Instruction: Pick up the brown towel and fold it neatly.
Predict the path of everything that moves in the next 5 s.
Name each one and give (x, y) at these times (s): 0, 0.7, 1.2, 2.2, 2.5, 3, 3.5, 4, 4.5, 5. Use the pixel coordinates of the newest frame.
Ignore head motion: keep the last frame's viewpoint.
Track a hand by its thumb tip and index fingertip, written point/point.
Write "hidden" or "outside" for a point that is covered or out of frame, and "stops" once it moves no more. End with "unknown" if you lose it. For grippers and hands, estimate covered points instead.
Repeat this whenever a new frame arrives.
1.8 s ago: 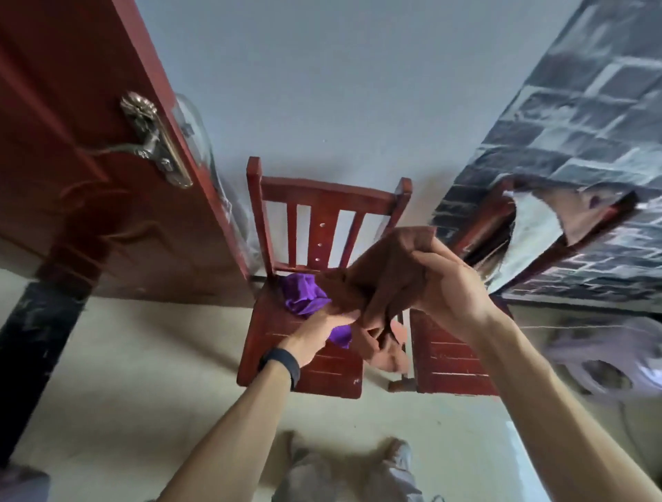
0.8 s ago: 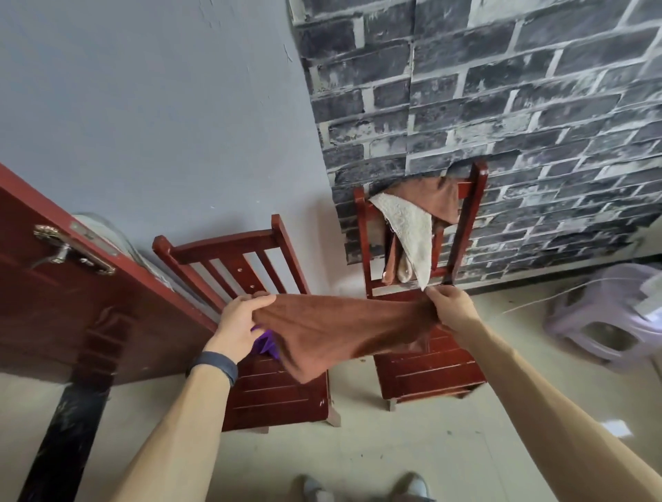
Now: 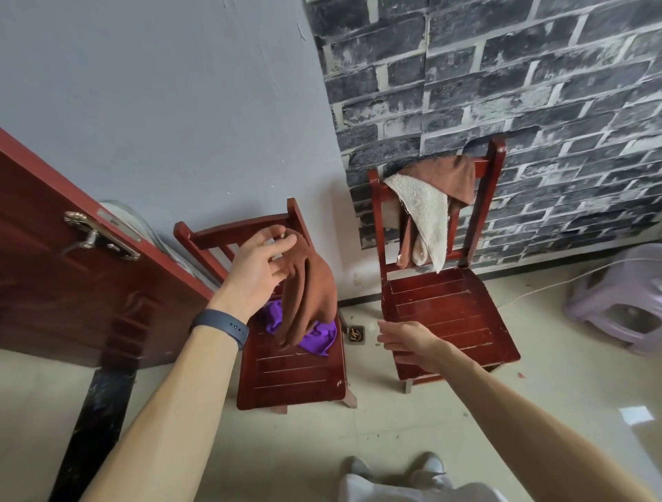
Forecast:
brown towel: (307, 288) (341, 279) (348, 290) (427, 348) (443, 335) (436, 322) stops
left hand: (297, 242)/(288, 232) (259, 249)/(243, 242) (277, 267)/(275, 256) (360, 333)/(353, 335) (386, 302)/(379, 307) (386, 289)/(382, 292) (395, 306)/(380, 299) (395, 355)/(392, 360) (396, 362)/(398, 369) (397, 371)/(401, 374)
right hand: (376, 323)/(380, 331) (434, 236)/(430, 236) (439, 249)/(437, 255) (513, 334)/(512, 336) (511, 289)/(511, 296) (483, 282)/(479, 281) (472, 305)/(483, 285) (481, 359)/(487, 364) (483, 365)/(487, 367) (493, 366)/(492, 367)

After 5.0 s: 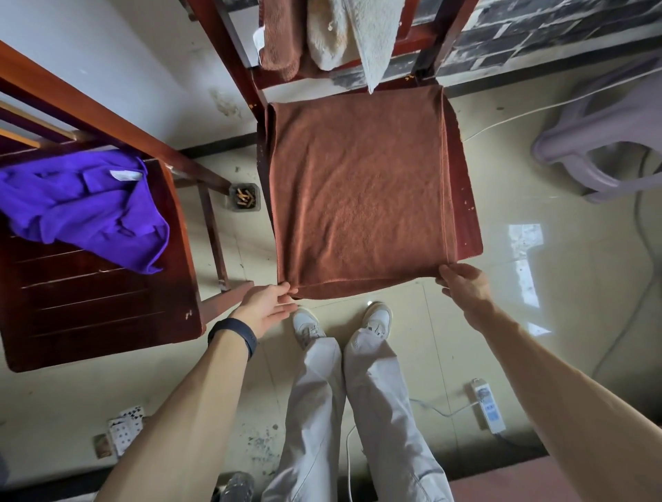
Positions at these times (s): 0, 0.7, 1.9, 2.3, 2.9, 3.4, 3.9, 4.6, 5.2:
brown towel: (362, 191) (360, 193) (535, 351) hidden hidden hidden (439, 74) (363, 250) (358, 237)
left hand: (288, 288)/(294, 295) (299, 299)/(308, 303) unknown
right hand: (441, 268)/(440, 272) (450, 271)/(451, 269) outside unknown

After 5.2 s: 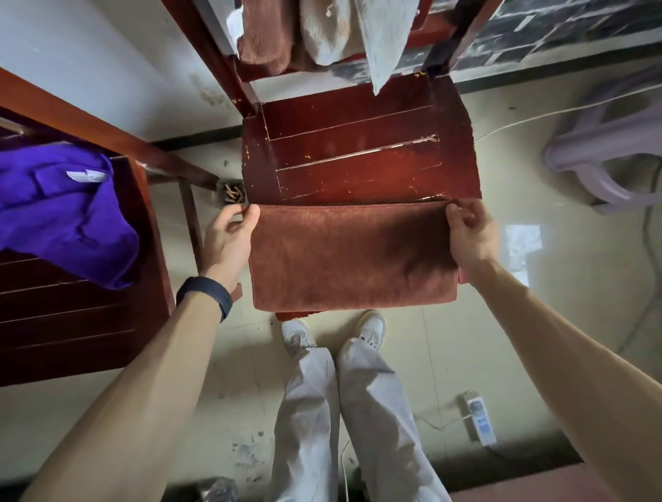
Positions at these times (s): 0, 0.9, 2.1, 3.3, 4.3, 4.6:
brown towel: (354, 257) (348, 248) (357, 210) (362, 230) (355, 216) (352, 220)
left hand: (257, 202)/(253, 207) (303, 236)/(283, 207) (313, 295)/(305, 301) (315, 186)/(311, 207) (344, 223)/(340, 184) (321, 211)/(308, 175)
right hand: (452, 206)/(451, 206) (390, 233)/(402, 204) (397, 303)/(403, 304) (425, 193)/(424, 201) (369, 211)/(378, 178) (391, 208)/(415, 180)

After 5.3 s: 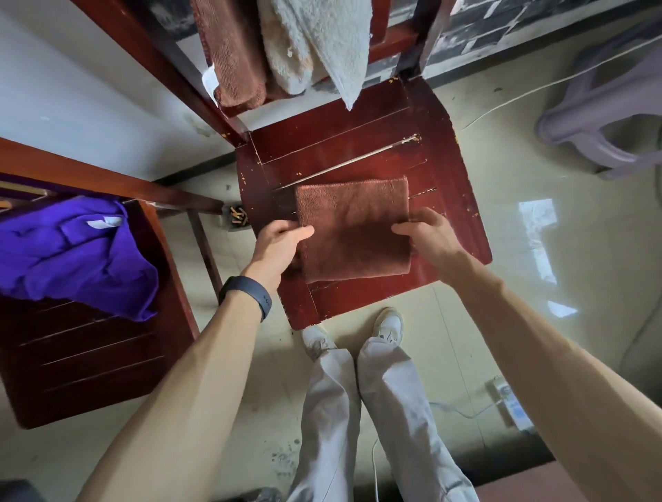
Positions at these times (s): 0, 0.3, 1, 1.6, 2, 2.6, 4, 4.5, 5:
brown towel: (354, 230) (371, 262) hidden hidden hidden hidden outside outside outside
left hand: (314, 229)/(307, 227) (317, 253)/(321, 237) unknown
right hand: (395, 226)/(398, 217) (416, 257)/(408, 242) unknown

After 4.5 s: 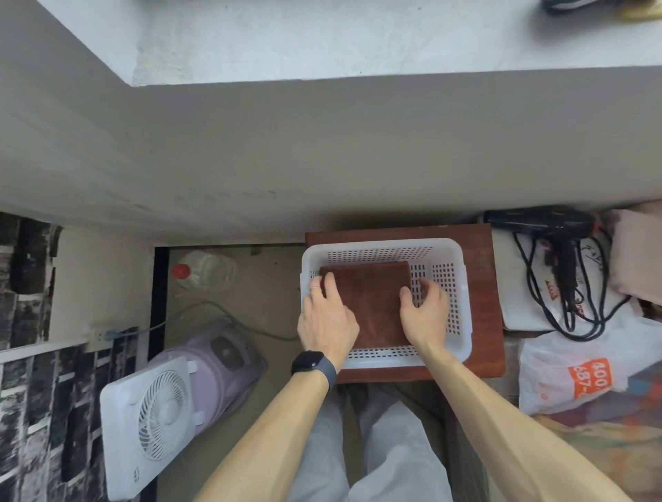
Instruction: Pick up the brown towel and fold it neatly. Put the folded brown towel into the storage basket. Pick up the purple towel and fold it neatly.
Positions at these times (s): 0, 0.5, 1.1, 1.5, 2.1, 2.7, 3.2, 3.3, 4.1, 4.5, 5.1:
brown towel: (370, 304) (369, 296) (367, 297) (356, 310) hidden hidden hidden hidden hidden hidden hidden
left hand: (342, 306)/(329, 273) (359, 299)/(348, 273) (358, 296)/(347, 270) (272, 377)/(267, 345) outside unknown
right hand: (405, 287)/(418, 279) (380, 288)/(384, 264) (376, 288)/(381, 264) (330, 341)/(323, 330) outside unknown

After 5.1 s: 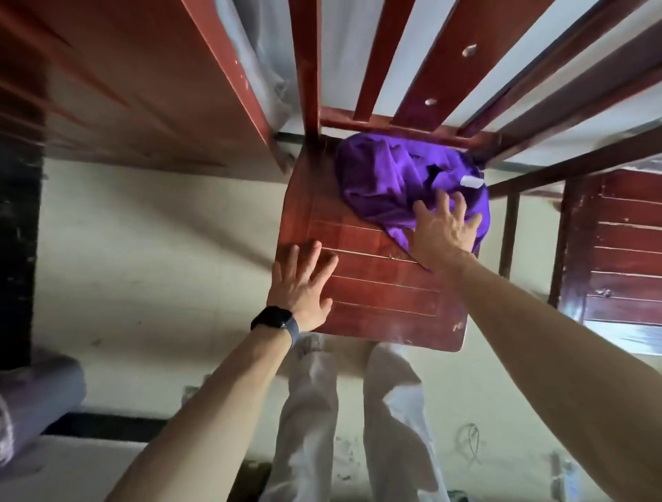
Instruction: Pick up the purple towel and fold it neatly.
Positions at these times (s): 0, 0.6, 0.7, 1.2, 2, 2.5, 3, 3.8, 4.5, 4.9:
purple towel: (409, 186) (517, 249) outside hidden hidden hidden hidden hidden (557, 421) (459, 423)
left hand: (330, 298)/(334, 256) (454, 285)/(425, 116) outside unknown
right hand: (408, 236)/(416, 204) (611, 309)/(618, 252) unknown

